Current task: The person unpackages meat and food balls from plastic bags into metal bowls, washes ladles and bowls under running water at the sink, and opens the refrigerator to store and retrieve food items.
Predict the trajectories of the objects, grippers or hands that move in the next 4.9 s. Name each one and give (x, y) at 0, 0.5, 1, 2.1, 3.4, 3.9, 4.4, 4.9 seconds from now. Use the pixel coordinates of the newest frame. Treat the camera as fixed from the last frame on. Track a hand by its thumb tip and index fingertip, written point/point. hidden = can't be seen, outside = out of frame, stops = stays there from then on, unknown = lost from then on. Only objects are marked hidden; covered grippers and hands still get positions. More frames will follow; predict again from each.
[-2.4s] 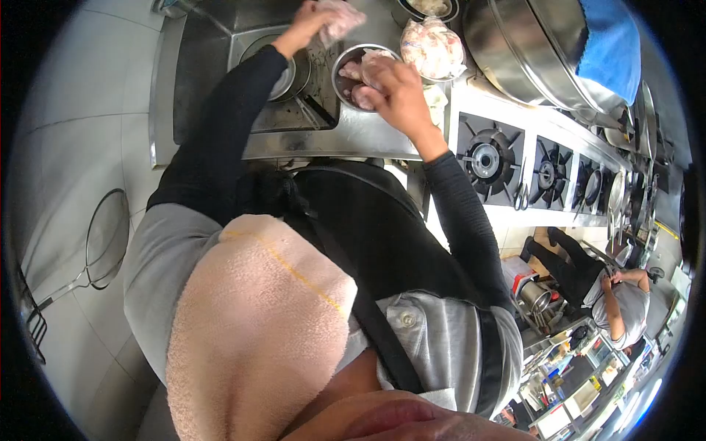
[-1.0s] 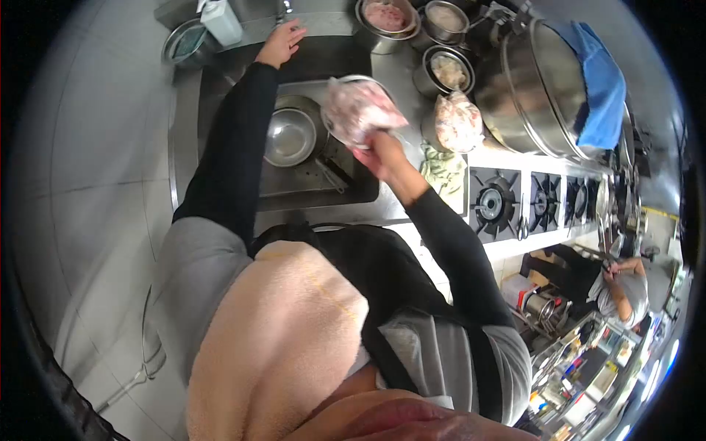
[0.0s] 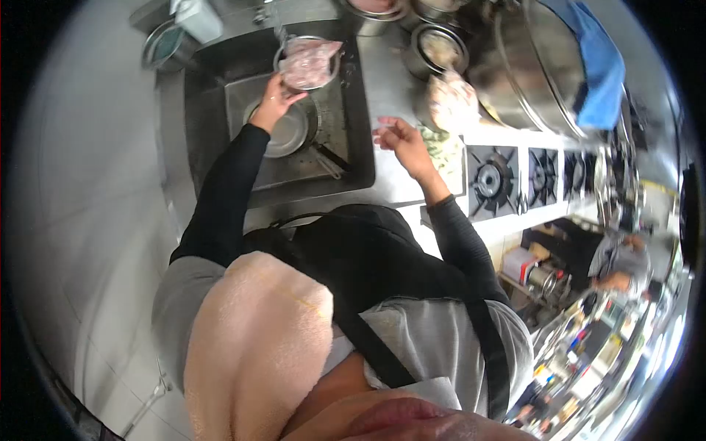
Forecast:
steel bowl holding pink meat: (307, 66) (313, 56) (276, 63) (317, 48) (405, 75) stops
flat bag of pink meat: (309, 63) (316, 52) (276, 59) (318, 43) (410, 73) stops
bag of red-and-white streaked meat: (452, 101) (452, 101) (452, 101) (452, 101) (440, 130) (403, 162) (401, 155) (401, 155)
small bag of pale meat: hidden hidden hidden hidden hidden (448, 103) (387, 109) (411, 113)
left hand: (284, 70)/(293, 68) (290, 65)/(293, 59) (262, 79)/(271, 73) (297, 58)/(303, 54) (450, 123)/(440, 115) (402, 147)/(393, 144) (395, 121)/(380, 93) (409, 119)/(404, 101)
right hand: (384, 130)/(379, 123) (461, 214)/(459, 211) (480, 222)/(476, 222) (463, 196)/(463, 193) (434, 96)/(436, 87) (454, 83)/(457, 77) (432, 137)/(422, 113) (439, 143)/(430, 110)

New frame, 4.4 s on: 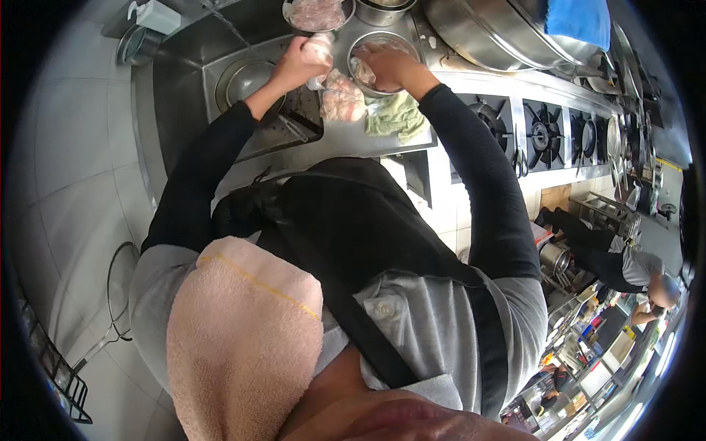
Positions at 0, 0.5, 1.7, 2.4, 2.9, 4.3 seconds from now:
small bag of pale meat: (318, 54) (341, 52) hidden hidden (333, 49) (340, 60)
knotted bag of pale pink meat: (375, 66) (378, 68) (393, 51) (410, 34) (442, 51) (386, 68)
left hand: (329, 65)/(313, 41) (341, 59)/(336, 43) (377, 63)/(378, 35) (401, 42)/(400, 16) (398, 69)/(402, 38) (336, 69)/(352, 44)
right hand: (377, 76)/(362, 53) (383, 81)/(366, 47) (396, 62)/(408, 40) (409, 37)/(427, 21) (452, 65)/(461, 38) (395, 66)/(420, 46)

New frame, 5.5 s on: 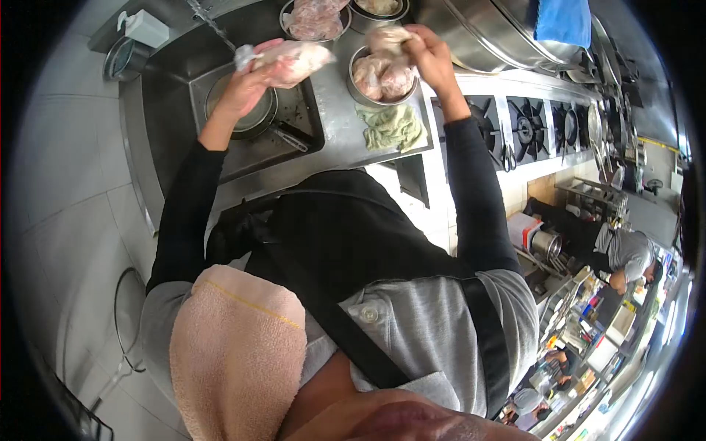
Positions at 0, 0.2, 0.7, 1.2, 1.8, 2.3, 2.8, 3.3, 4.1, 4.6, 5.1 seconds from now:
steel bowl holding several meat bags: (383, 77) (383, 77) (386, 84) (373, 86) (233, 47) (236, 38) (242, 40) (217, 45) (217, 44) (227, 43) (226, 99)
bag of red-and-white streaked meat: (289, 63) (378, 71) (381, 83) (364, 83) (220, 48) (220, 41) (229, 45) (203, 46) (204, 55) (215, 50) (216, 114)
small bag of pale meat: (388, 40) (388, 47) (392, 53) (385, 58) (230, 21) (234, 14) (241, 16) (207, 24) (210, 25) (230, 21) (222, 73)
knotted bag of pale pink meat: (382, 77) (382, 77) (395, 77) hidden hidden hidden (259, 36) (248, 37) (230, 39) (243, 36) (238, 91)
light green cloth: (392, 126) (392, 126) (392, 126) (392, 126) (392, 126) (392, 126) (392, 126) (392, 126) (392, 126) (392, 126) (334, 66)
left hand: (274, 65)/(281, 43) (365, 74)/(378, 48) (377, 65)/(364, 31) (349, 70)/(339, 35) (203, 60)/(205, 52) (211, 53)/(218, 47) (217, 52)/(219, 45) (200, 58)/(207, 53) (193, 64)/(205, 58) (205, 55)/(221, 49) (206, 117)/(223, 106)
right hand: (405, 41)/(401, 32) (399, 51)/(394, 40) (402, 97)/(396, 93) (385, 94)/(380, 90) (242, 53)/(240, 53) (245, 46)/(243, 47) (333, 97)/(334, 94) (397, 138)/(402, 135) (399, 139)/(404, 137) (406, 157)/(412, 152) (325, 80)/(319, 64)

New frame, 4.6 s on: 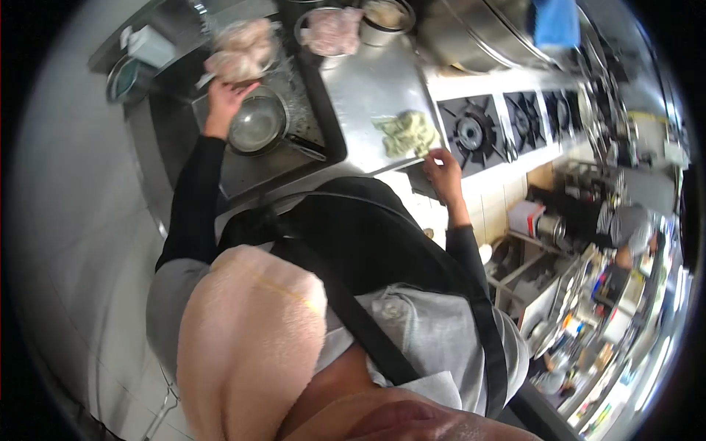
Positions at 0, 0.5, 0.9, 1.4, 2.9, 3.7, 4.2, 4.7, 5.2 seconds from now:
steel bowl holding several meat bags: (243, 58) (255, 114) (282, 130) (354, 97) (383, 64) stops
bag of red-and-white streaked meat: (233, 66) (246, 130) (273, 150) (340, 107) (363, 58) stops
small bag of pale meat: (246, 36) (249, 88) (278, 104) (356, 69) (395, 46) stops
knotted bag of pale pink meat: (259, 52) (266, 105) (296, 125) (368, 96) (387, 71) stops
light green cloth: (406, 132) (349, 78) (420, 57) (398, 90) (400, 108) (395, 106) (428, 127) stops
left hand: (223, 71)/(237, 65) (233, 133)/(247, 121) (258, 155)/(274, 140) (320, 104)/(334, 97) (284, 107)/(275, 102) (312, 1)/outside (373, 8)/outside unknown
right hand: (427, 160)/(430, 155) (344, 92)/(337, 77) (411, 66)/(413, 48) (403, 104)/(395, 95) (391, 135)/(395, 112) (395, 132)/(395, 117) (416, 124)/(419, 115) (356, 116)/(345, 98) (312, 178)/(296, 164)

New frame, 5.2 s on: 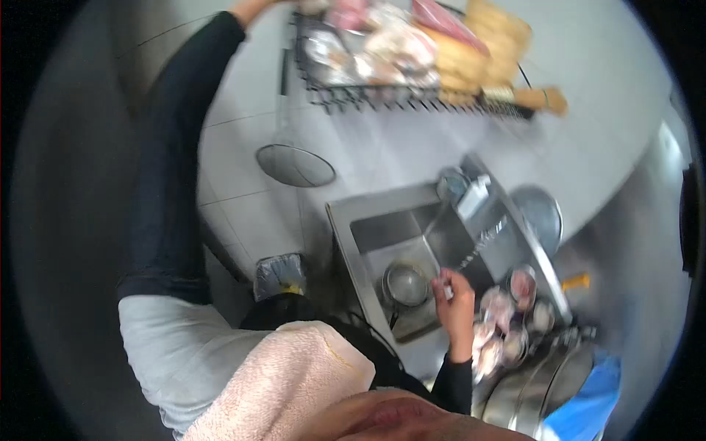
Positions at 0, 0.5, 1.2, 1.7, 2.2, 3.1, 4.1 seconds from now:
small steel pot of pale shrimp: (515, 345) (515, 345) (515, 345) (516, 346) (519, 307) (476, 281) (513, 276)
left hand: (323, 8)/outside (465, 53)/(473, 35) (518, 335)/(520, 326) (521, 335)/(520, 333) (530, 285)/(530, 284) (478, 265)/(477, 262) (507, 261)/(506, 261)
right hand: (439, 282)/(447, 273) (484, 357)/(488, 357) (438, 405)/(442, 403) (424, 421)/(425, 422) (508, 358)/(509, 358) (464, 365)/(459, 367) (496, 328)/(497, 327)

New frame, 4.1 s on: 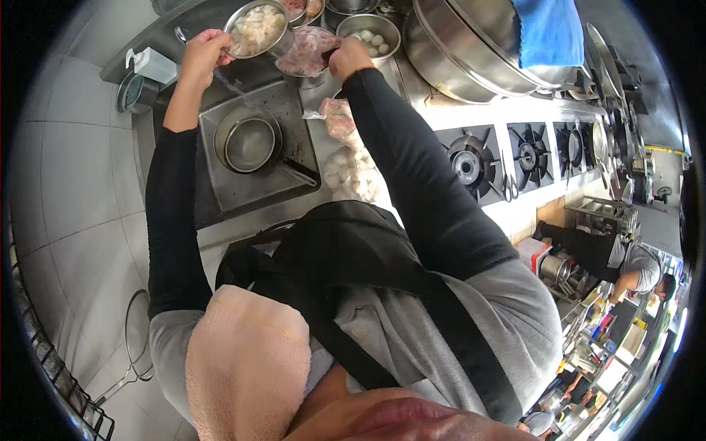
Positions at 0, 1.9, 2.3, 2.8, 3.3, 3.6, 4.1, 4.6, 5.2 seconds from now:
steel bowl holding several meat bags: (346, 123) (346, 123) (346, 123) (355, 98) (362, 100) (390, 118) (392, 128) stops
bag of red-and-white streaked meat: (340, 121) (340, 121) (340, 121) (337, 99) (345, 100) (370, 117) stops
small bag of pale meat: (370, 74) (370, 74) (370, 74) (364, 77) (369, 76) (402, 99) (410, 110) (410, 110) hidden
knotted bag of pale pink meat: (361, 101) (361, 101) (365, 103) (369, 107) (389, 118) (400, 125) (401, 139) stops
small steel pot of pale shrimp: (257, 29) hidden hidden (366, 39) (366, 39) (366, 39) (366, 39) (373, 35) (392, 29)
steel bowl of white food balls: (367, 40) (355, 78) (265, 117) (305, 140) (315, 142) (324, 136) (327, 125) stops
left hand: (229, 38)/(228, 39) (302, 29)/(329, 42) (242, 131)/(243, 117) (285, 153)/(280, 133) (297, 148)/(290, 135) (302, 136)/(298, 130) (309, 103)/(300, 92) (381, 54)/(382, 53) (387, 38)/(385, 29)
right hand: (331, 55)/(331, 51) (401, 75)/(403, 74) (337, 111)/(365, 91) (349, 119)/(393, 89) (376, 111)/(382, 114) (404, 132)/(406, 136) (408, 156)/(408, 161) (400, 157)/(399, 160) (418, 99)/(414, 95)

